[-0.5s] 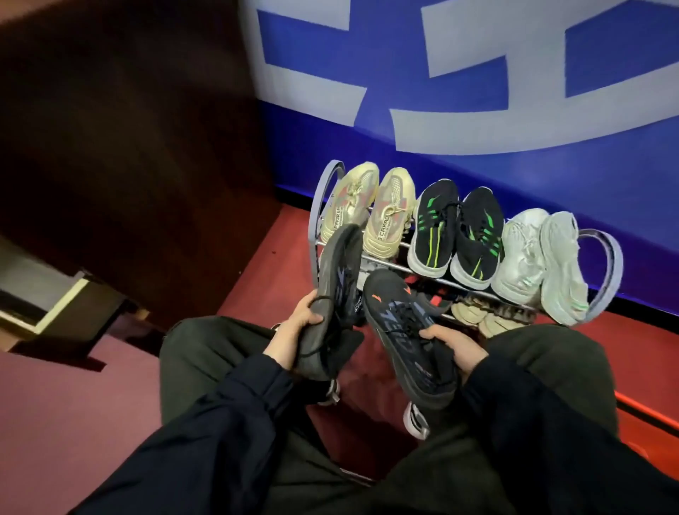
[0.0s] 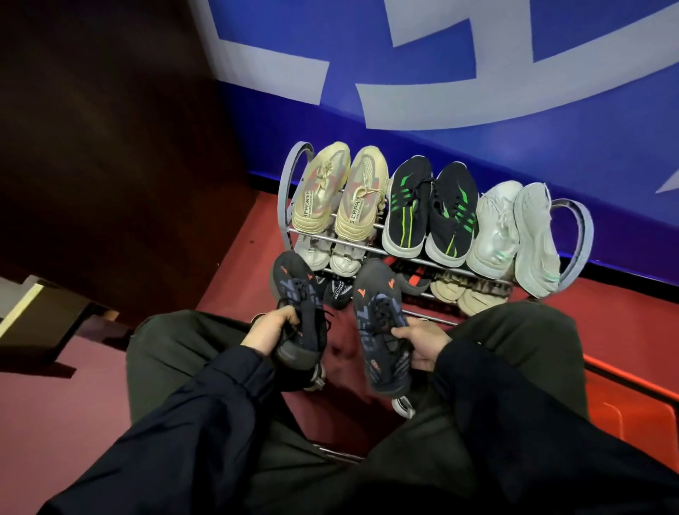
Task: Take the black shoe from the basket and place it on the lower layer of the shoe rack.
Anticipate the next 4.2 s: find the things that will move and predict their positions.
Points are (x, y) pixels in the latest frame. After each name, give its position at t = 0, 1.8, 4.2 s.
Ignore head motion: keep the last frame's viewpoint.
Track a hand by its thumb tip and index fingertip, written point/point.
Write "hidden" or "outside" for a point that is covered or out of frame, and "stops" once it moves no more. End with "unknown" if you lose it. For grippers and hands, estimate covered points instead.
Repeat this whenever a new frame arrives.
black sneaker with orange accents: (298, 310) (323, 306) (379, 292)
black sneaker with orange accents: (382, 327) (365, 293) (402, 309)
left hand: (296, 328)/(302, 328) (317, 318)/(315, 312) (367, 320)/(365, 316)
right hand: (395, 334)/(386, 327) (379, 302)/(376, 298) (405, 311)/(406, 309)

